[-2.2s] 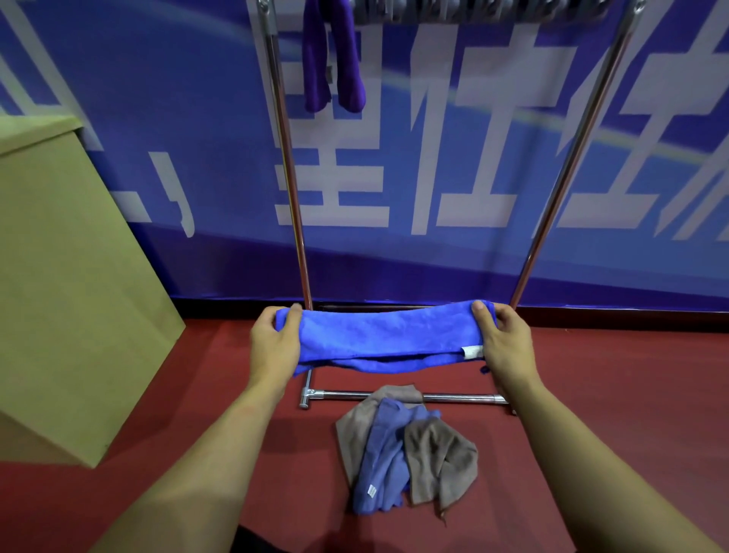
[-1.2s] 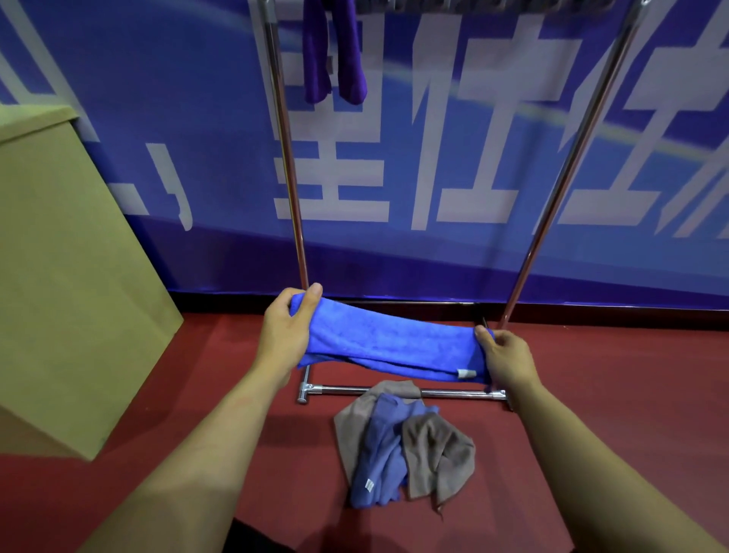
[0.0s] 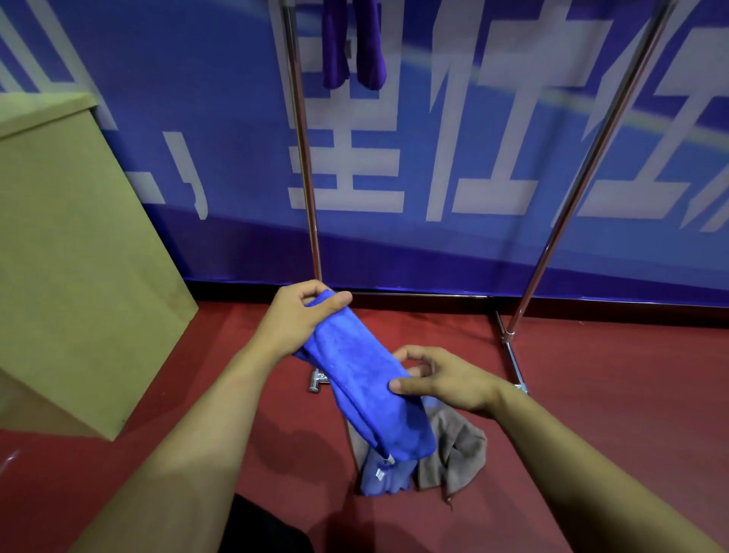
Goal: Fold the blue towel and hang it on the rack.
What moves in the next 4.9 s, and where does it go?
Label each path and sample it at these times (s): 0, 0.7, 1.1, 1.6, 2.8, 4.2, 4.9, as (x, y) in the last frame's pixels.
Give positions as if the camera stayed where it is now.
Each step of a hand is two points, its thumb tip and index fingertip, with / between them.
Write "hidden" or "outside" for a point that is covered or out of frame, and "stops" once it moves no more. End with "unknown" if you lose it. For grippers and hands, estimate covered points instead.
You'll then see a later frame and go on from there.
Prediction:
bright blue towel: (367, 379) (392, 348) (404, 341) (396, 345) (401, 321) outside outside
left hand: (350, 295)/(336, 308) (400, 373)/(404, 364) (418, 316)/(421, 335) (384, 288)/(384, 304) (395, 293)/(407, 303) outside outside
right hand: (389, 385)/(384, 372) (405, 306)/(401, 276) (415, 299)/(420, 270) (403, 305)/(415, 286) (429, 289)/(407, 303) outside outside

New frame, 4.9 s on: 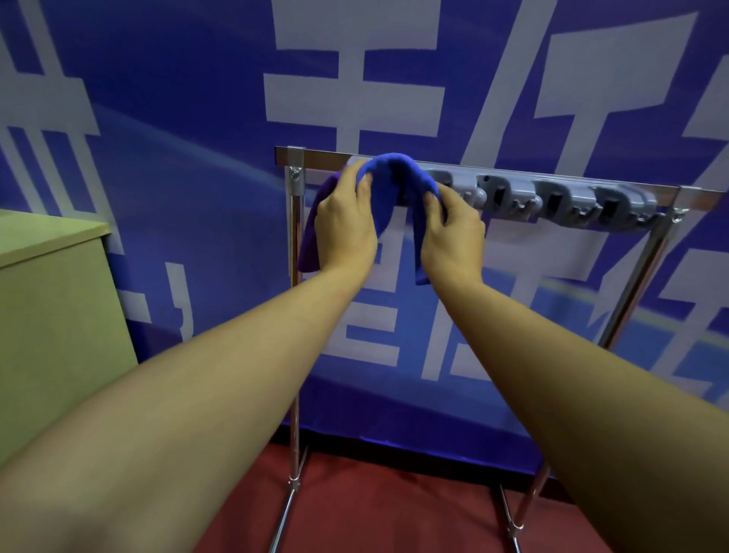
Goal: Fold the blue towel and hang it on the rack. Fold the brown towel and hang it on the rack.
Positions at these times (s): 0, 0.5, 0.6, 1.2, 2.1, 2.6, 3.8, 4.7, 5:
bright blue towel: (399, 194) (414, 189) (412, 196) (406, 219) (397, 283) stops
left hand: (361, 174)/(360, 157) (379, 181)/(391, 166) (383, 194)/(397, 176) (397, 235)/(405, 216) outside/(354, 540) outside outside (337, 544)/(345, 549) outside
right hand: (436, 192)/(423, 181) (451, 182)/(433, 180) (448, 191)/(432, 188) (420, 225)/(404, 231) outside/(423, 542) outside outside outside outside

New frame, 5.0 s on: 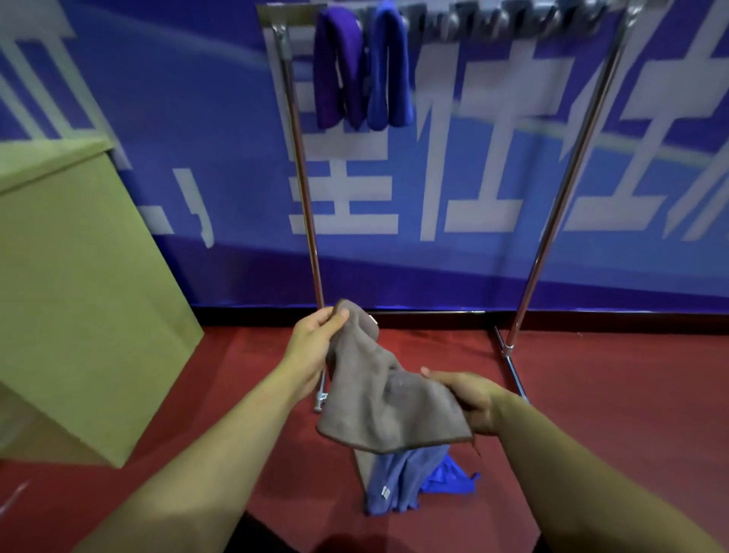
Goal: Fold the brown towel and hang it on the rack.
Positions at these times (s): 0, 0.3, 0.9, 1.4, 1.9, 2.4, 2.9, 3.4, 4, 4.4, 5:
brown towel: (385, 393) (376, 386) (385, 343) (390, 343) (393, 339) (398, 337) (396, 343) (395, 343) (399, 339) (397, 341) (392, 332)
left hand: (347, 313)/(356, 317) (310, 319)/(319, 328) (307, 315)/(316, 312) (304, 311)/(299, 302) (313, 314)/(306, 302) (311, 305)/(311, 299) (324, 317)/(313, 287) (329, 324)/(335, 318) (314, 299)/(317, 320) (315, 307)/(310, 304) (311, 310)/(306, 303)
right hand: (417, 374)/(405, 386) (427, 367)/(420, 346) (458, 328)/(450, 316) (468, 314)/(468, 306) (468, 314)/(474, 303) (477, 307)/(485, 299) (466, 322)/(475, 298) (466, 327)/(461, 323) (481, 308)/(479, 326) (476, 310)/(483, 305) (476, 313)/(478, 307)

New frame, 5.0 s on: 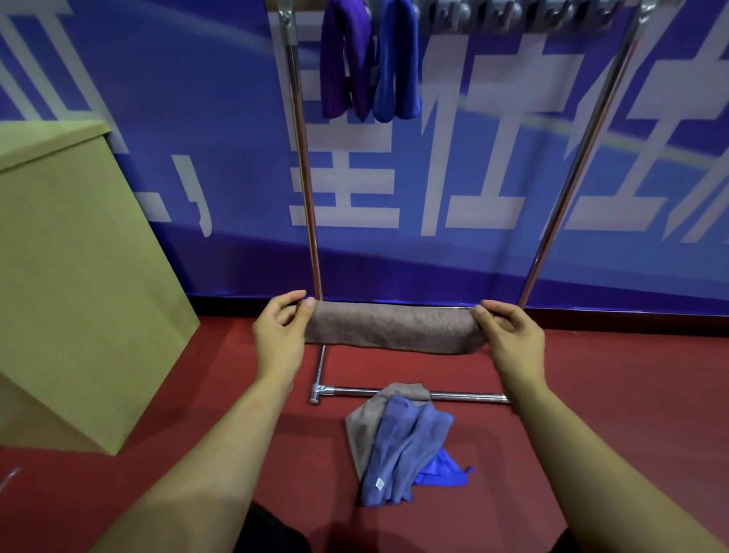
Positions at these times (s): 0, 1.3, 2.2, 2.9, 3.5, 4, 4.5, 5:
brown towel: (393, 326) (398, 322) (348, 382) (372, 396) (383, 383) (393, 368) (403, 361) (406, 359)
left hand: (312, 302)/(307, 295) (320, 308)/(308, 299) (374, 348)/(376, 337) (337, 317)/(334, 307) (340, 322)/(338, 318) (402, 375)/(413, 369) (377, 308)/(401, 321) (389, 311)/(395, 318)
right hand: (478, 310)/(480, 304) (476, 310)/(477, 304) (421, 349)/(425, 334) (380, 405)/(381, 406) (387, 367)/(387, 367) (399, 336)/(388, 323) (406, 326)/(407, 319) (417, 314)/(415, 330)

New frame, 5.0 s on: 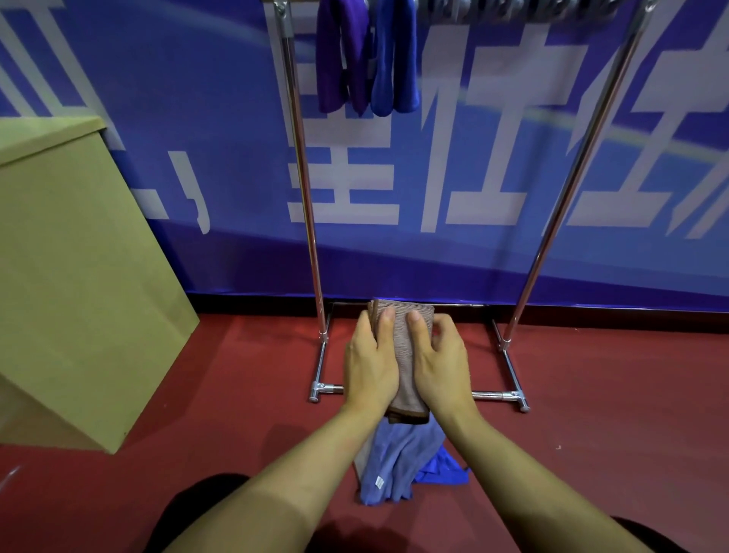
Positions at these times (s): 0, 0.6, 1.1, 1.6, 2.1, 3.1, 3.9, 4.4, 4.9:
brown towel: (404, 359) (415, 337) (407, 320) (427, 273) (516, 38) outside outside (455, 80) (455, 80)
left hand: (387, 310)/(393, 317) (397, 320)/(409, 322) (400, 324)/(413, 312) (394, 276)/(396, 264) (449, 76)/(453, 75) outside (423, 49)/(418, 39) (409, 243)/(401, 234) (379, 369)/(376, 361)
right hand: (415, 313)/(413, 330) (434, 306)/(420, 321) (408, 318)/(401, 313) (446, 278)/(438, 267) (521, 76)/(504, 67) outside (473, 38)/(469, 22) (438, 233)/(441, 223) (422, 384)/(426, 372)

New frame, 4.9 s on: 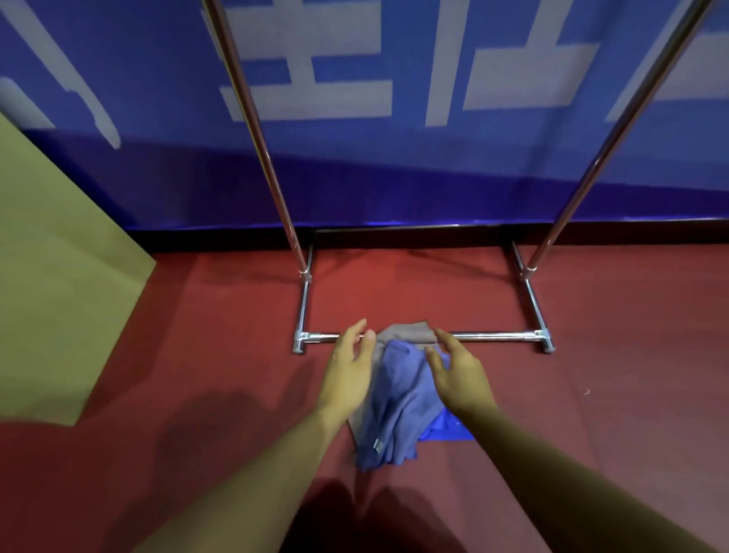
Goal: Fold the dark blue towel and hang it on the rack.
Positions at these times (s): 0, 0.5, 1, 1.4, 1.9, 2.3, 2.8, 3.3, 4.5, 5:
dark blue fluffy towel: (400, 401) (400, 401) (410, 378) (407, 372) (408, 368) (376, 369) outside (363, 455) (419, 444) (395, 398)
left hand: (370, 334)/(366, 320) (381, 381)/(367, 372) (391, 395)/(381, 394) (401, 393)/(403, 391) (396, 374)/(400, 352) (346, 306)/(374, 322) (319, 283)/(365, 296) (291, 264)/(290, 279) (252, 251)/(267, 267) (230, 240)/(234, 239)
right hand: (429, 350)/(435, 330) (425, 388)/(443, 376) (429, 394)/(452, 390) (398, 371)/(399, 390) (406, 358)/(412, 358) (393, 293)/(398, 280) (438, 246)/(418, 208) (488, 273)/(479, 278) (562, 238)/(562, 220) (566, 237)/(568, 219)

